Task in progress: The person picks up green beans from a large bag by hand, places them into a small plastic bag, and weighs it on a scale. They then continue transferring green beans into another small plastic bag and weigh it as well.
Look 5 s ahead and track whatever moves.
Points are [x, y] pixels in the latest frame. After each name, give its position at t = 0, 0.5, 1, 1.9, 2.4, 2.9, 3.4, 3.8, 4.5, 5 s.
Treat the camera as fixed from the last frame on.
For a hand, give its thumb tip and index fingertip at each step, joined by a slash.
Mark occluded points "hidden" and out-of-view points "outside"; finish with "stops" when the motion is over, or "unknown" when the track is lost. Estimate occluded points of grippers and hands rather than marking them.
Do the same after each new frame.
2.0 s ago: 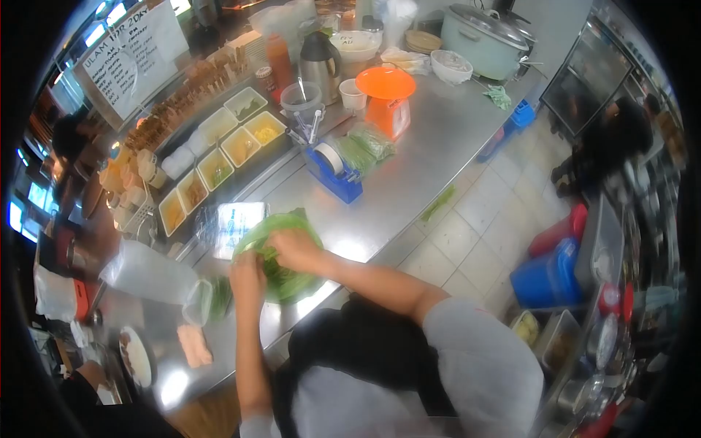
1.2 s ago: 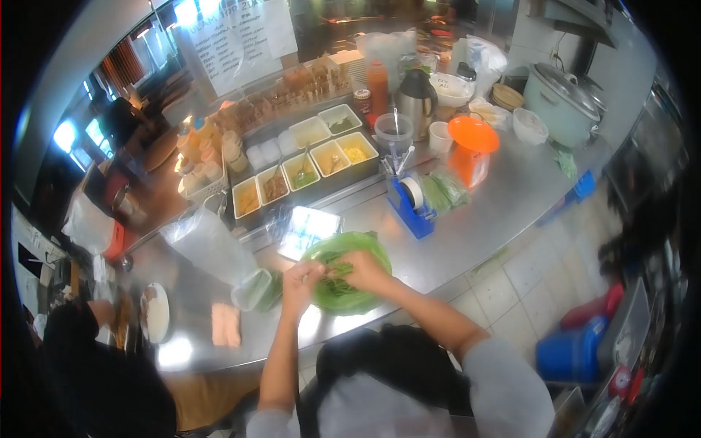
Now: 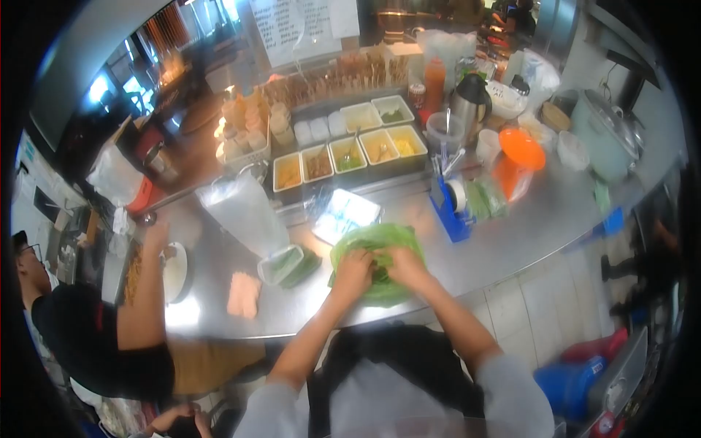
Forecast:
handful of green beans: [384, 262] [381, 258] [378, 258] [391, 237] [433, 218] [380, 251] [401, 223] [394, 237] [364, 259] [398, 228]
left hand: [371, 267]/[374, 258] [359, 261]/[362, 255] [358, 250]/[359, 255] [367, 251]/[368, 245] [382, 249]/[383, 246] [357, 254]/[362, 251] [366, 251]/[364, 246] [365, 239]/[367, 239] [339, 257]/[342, 254] [356, 254]/[357, 252]
right hand: [385, 265]/[376, 252] [389, 263]/[379, 252] [376, 261]/[370, 251] [395, 246]/[380, 235] [415, 212]/[414, 215] [381, 255]/[371, 246] [380, 226]/[383, 223] [384, 229]/[380, 231] [358, 263]/[355, 252] [379, 230]/[377, 230]

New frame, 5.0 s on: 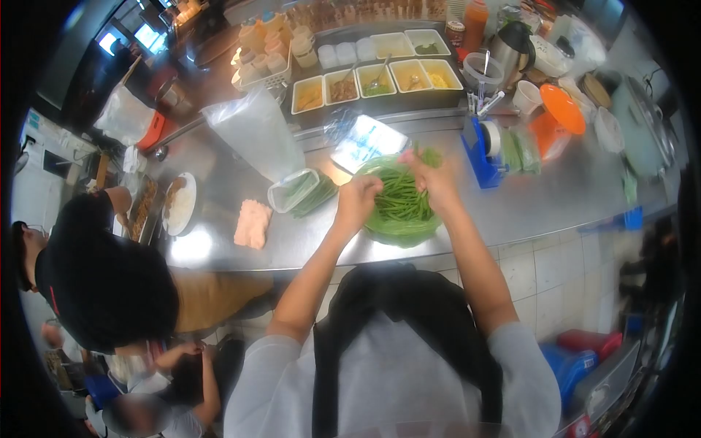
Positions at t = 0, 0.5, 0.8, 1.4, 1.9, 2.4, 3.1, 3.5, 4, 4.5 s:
handful of green beans: [428, 159] [427, 165] [402, 184] [431, 160] [405, 197] [411, 187] [409, 181] [431, 165] [409, 181] [420, 171]
left hand: [378, 184]/[379, 181] [396, 187]/[399, 182] [370, 196]/[373, 194] [388, 193]/[388, 194] [395, 174]/[399, 183] [383, 207]/[383, 203] [384, 176]/[384, 175] [398, 191]/[396, 182] [391, 178]/[392, 175] [391, 172]/[395, 169]
right hand: [407, 158]/[405, 159] [417, 149]/[409, 151] [387, 191]/[389, 184] [412, 157]/[416, 157] [399, 172]/[396, 176] [402, 195]/[401, 181] [393, 188]/[396, 179] [411, 166]/[412, 160] [411, 183]/[405, 170] [402, 168]/[402, 169]

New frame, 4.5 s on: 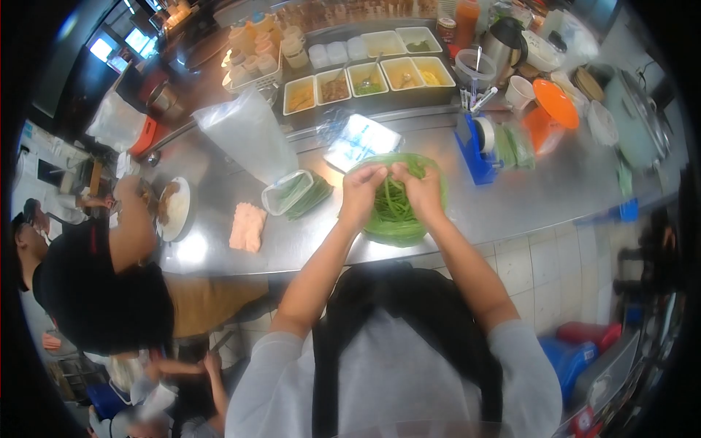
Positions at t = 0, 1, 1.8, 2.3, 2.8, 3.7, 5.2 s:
handful of green beans: [414, 170] [403, 188] [423, 170] [389, 191] [421, 160] [442, 145] [426, 164]
left hand: [385, 171]/[390, 168] [371, 182]/[375, 173] [388, 178]/[390, 171] [364, 191]/[365, 190] [382, 180]/[380, 176] [382, 201]/[385, 197] [385, 181]/[387, 180]
right hand: [396, 166]/[396, 168] [411, 197]/[404, 182] [413, 156]/[411, 161] [401, 197]/[383, 183] [401, 165]/[406, 165] [426, 142]/[423, 143] [408, 162]/[407, 159]

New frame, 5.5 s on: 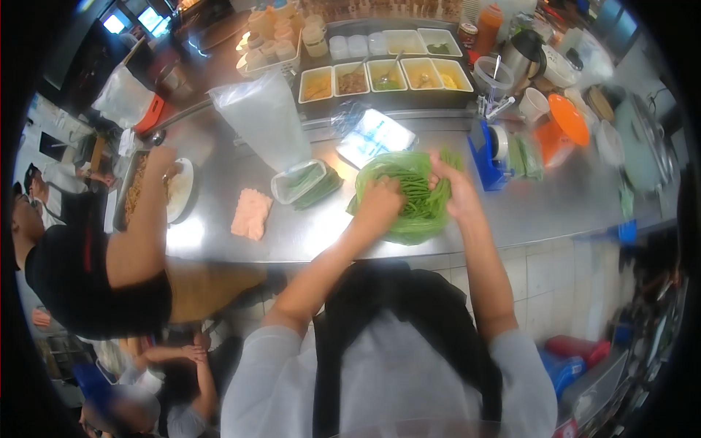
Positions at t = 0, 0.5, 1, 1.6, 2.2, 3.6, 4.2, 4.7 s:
handful of green beans: [446, 165] [422, 181] [413, 184] [428, 172] [435, 172] [407, 185] [449, 161] [445, 167]
left hand: [399, 201]/[400, 199] [396, 173]/[396, 167] [389, 182]/[387, 186] [396, 188]/[393, 188] [406, 174]/[405, 175] [384, 181]/[384, 178] [403, 172]/[410, 174] [402, 181]/[402, 174]
right hand: [436, 158]/[432, 155] [406, 188]/[406, 180] [400, 192]/[402, 182] [410, 175]/[411, 171] [415, 177]/[418, 164] [398, 192]/[400, 179] [431, 156]/[428, 156] [427, 173]/[428, 165]

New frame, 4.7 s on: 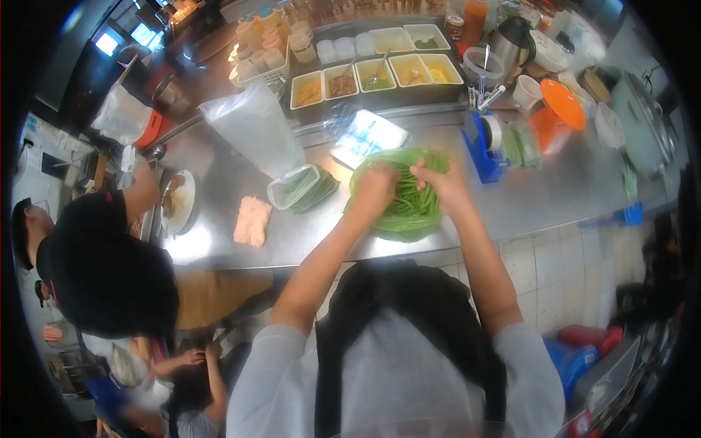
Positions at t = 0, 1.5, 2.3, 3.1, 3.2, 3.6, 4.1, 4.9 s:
handful of green beans: [435, 162] [408, 177] [405, 178] [431, 159] [438, 155] [445, 159] [436, 166] [422, 174]
left hand: [395, 180]/[394, 172] [381, 175]/[382, 175] [383, 183]/[385, 177] [400, 184]/[400, 187] [400, 176]/[401, 181] [403, 197]/[404, 190] [381, 183]/[381, 181] [391, 173]/[392, 170]
right hand: [417, 169]/[418, 161] [399, 187]/[396, 173] [401, 191]/[401, 175] [409, 165]/[413, 160] [415, 157]/[417, 154] [428, 162]/[430, 159] [418, 164]/[419, 158] [400, 176]/[401, 175]

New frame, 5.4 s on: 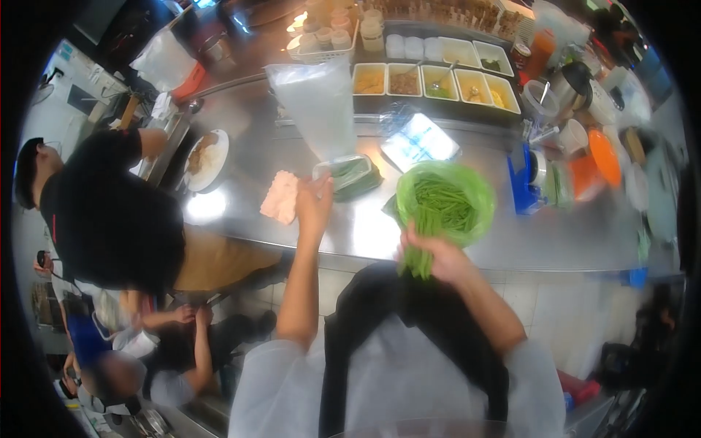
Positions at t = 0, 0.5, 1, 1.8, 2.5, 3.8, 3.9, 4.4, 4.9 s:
small clear plastic bag of green beans: [348, 177] [337, 188] [356, 182] [356, 182] [412, 225] [615, 200] [615, 200] [619, 204] [610, 193]
orange kitchen scale: [595, 166] [595, 166] [595, 166] [602, 175] [597, 211] stops
handful of green beans: [419, 245] [335, 193] hidden hidden hidden hidden hidden hidden hidden
left hand: [327, 183]/[319, 173] [333, 195]/[331, 169] [348, 201]/[329, 160] [329, 186]/[324, 176] [447, 205]/[449, 193] [383, 200]/[382, 185] [388, 202]/[388, 187] [380, 200]/[381, 187] [356, 210]/[357, 201]
right hand: [411, 237]/[407, 230] [339, 195]/[330, 185] [437, 180]/[435, 169] [585, 181]/[608, 187] [457, 252]/[469, 217] [612, 248]/[602, 228] [610, 249]/[600, 230] [638, 235]/[637, 232] [625, 199]/[622, 205]

